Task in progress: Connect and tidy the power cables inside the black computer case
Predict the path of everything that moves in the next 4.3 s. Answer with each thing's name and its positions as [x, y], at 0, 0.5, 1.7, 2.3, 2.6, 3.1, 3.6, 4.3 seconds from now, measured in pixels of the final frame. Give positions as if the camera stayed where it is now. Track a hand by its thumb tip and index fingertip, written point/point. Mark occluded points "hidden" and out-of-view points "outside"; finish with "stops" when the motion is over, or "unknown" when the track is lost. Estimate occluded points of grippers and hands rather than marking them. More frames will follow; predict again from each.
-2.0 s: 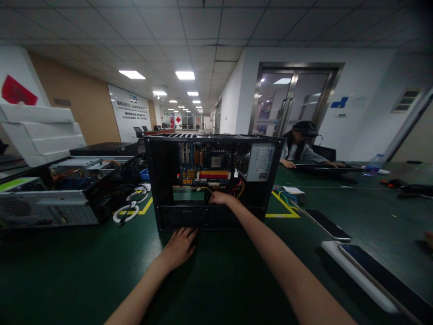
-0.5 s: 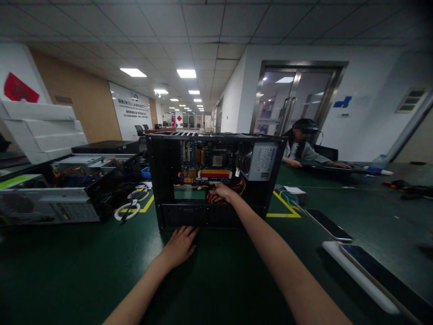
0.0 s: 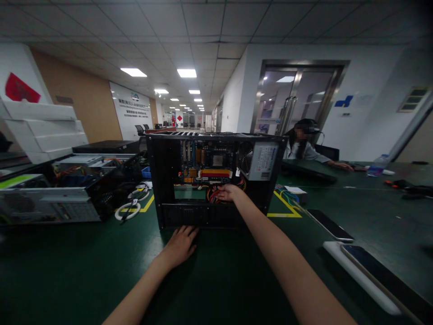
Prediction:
right hand: [218, 189]/[217, 188] [219, 188]/[217, 186] [218, 187]/[216, 186] [216, 186]/[217, 187] [212, 195]/[211, 196] [211, 204]/[210, 203] [215, 210]/[213, 212] [213, 209]/[213, 210]

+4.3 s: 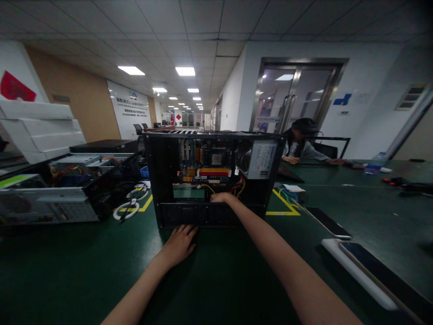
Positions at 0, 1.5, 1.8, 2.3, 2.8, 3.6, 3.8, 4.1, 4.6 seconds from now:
right hand: [212, 208]/[212, 209] [217, 187]/[218, 186] [217, 186]/[217, 185] [217, 185]/[216, 184] stops

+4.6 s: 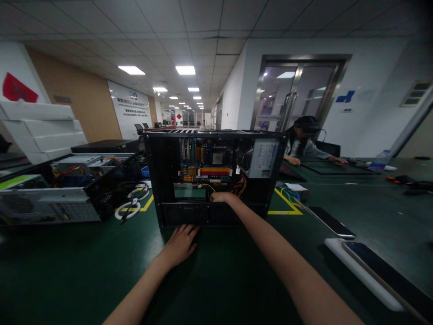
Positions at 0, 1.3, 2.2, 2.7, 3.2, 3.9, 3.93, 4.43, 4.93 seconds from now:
right hand: [214, 207]/[212, 207] [211, 203]/[212, 203] [216, 189]/[215, 187] [218, 188]/[217, 187] [219, 188]/[218, 184] [219, 187]/[217, 185] stops

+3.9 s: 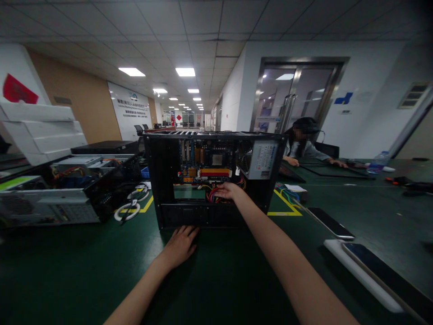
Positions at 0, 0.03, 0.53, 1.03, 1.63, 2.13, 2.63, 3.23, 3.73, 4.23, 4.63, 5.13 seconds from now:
right hand: [219, 188]/[217, 186] [219, 188]/[217, 186] [218, 187]/[216, 186] [216, 186]/[216, 188] [211, 194]/[209, 196] [211, 205]/[210, 204] [213, 209]/[211, 211] [214, 208]/[214, 209] [210, 197]/[210, 197] [218, 189]/[217, 188] stops

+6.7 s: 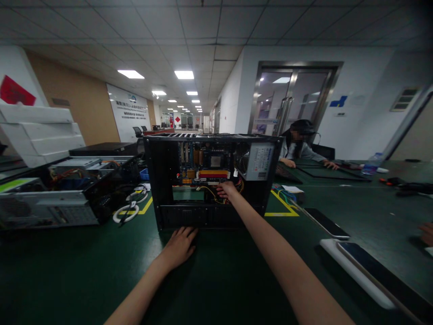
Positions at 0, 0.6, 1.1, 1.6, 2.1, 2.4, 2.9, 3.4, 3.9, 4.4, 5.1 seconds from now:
right hand: [217, 185]/[218, 186] [208, 196]/[209, 197] [209, 207]/[208, 208] [212, 210]/[212, 212] [214, 211]/[214, 211] [213, 210]/[213, 209] [209, 199]/[211, 202] [214, 191]/[215, 189] [217, 191]/[216, 189] [217, 190]/[216, 188] [217, 188]/[217, 184]

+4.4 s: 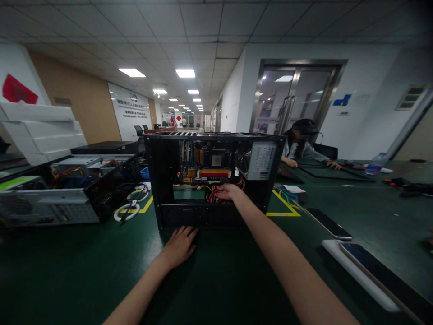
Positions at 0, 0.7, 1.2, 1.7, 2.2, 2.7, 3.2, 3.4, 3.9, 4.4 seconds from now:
right hand: [217, 189]/[217, 187] [218, 187]/[218, 183] [217, 187]/[217, 185] [216, 187]/[216, 186] [216, 186]/[216, 185] [210, 204]/[209, 204] [213, 210]/[212, 211] [215, 211]/[213, 212] [215, 210]/[214, 212] [211, 206]/[211, 205]

